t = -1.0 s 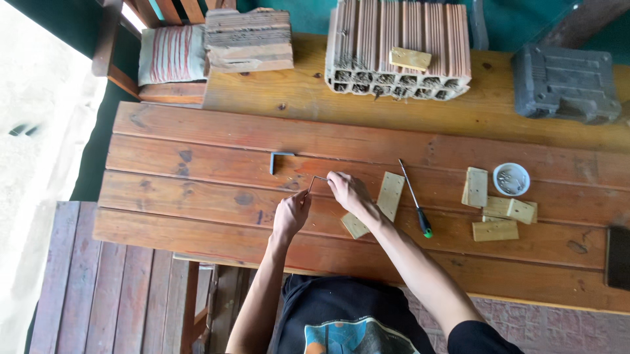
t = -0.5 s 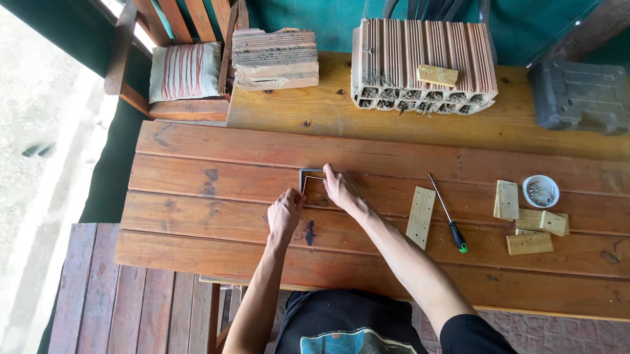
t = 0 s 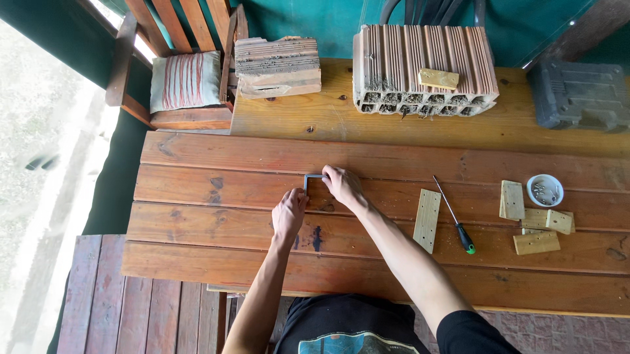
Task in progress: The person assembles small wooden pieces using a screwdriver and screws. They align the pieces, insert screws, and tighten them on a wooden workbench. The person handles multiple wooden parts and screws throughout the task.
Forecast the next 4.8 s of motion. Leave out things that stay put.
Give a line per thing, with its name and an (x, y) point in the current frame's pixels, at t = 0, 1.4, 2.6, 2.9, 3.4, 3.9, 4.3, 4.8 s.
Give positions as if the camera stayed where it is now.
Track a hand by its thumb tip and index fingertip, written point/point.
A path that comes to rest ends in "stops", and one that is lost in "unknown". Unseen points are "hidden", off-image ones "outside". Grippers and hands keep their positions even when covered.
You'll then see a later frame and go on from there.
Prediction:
long drilled wooden piece: (426, 220) (431, 212) (504, 202) (488, 201) (497, 198) (503, 200) stops
black and green screwdriver: (456, 218) (456, 218) (456, 218) (456, 218) (456, 218) (456, 218) (460, 213) (484, 221)
left hand: (307, 197)/(302, 192) (391, 237)/(389, 236) (416, 225)/(411, 226) (420, 223)/(417, 225) (417, 235)/(413, 235) (415, 232)/(413, 233) (422, 230)/(415, 232) (421, 232)/(415, 234)
right hand: (323, 180)/(324, 178) (413, 218)/(437, 203) (491, 216)/(507, 196) (476, 215)/(491, 198) (482, 205)/(500, 193) (479, 211)/(490, 201) (457, 229)/(462, 223) (477, 239)/(486, 229)

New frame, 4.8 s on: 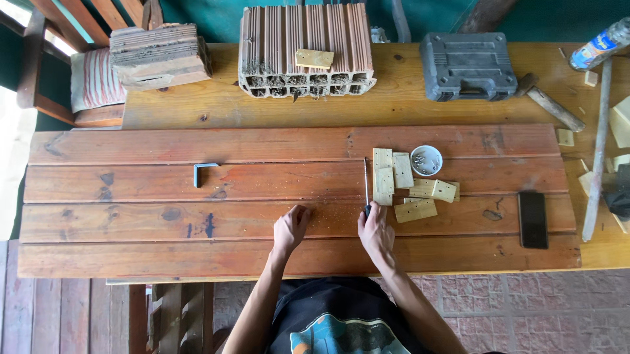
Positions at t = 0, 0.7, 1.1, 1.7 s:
left hand: (308, 212)/(307, 214) (305, 224)/(306, 219) (289, 241)/(287, 231) (304, 239)/(296, 201)
right hand: (364, 213)/(372, 204) (361, 217)/(374, 206) (366, 229)/(378, 216) (311, 233)/(328, 199)

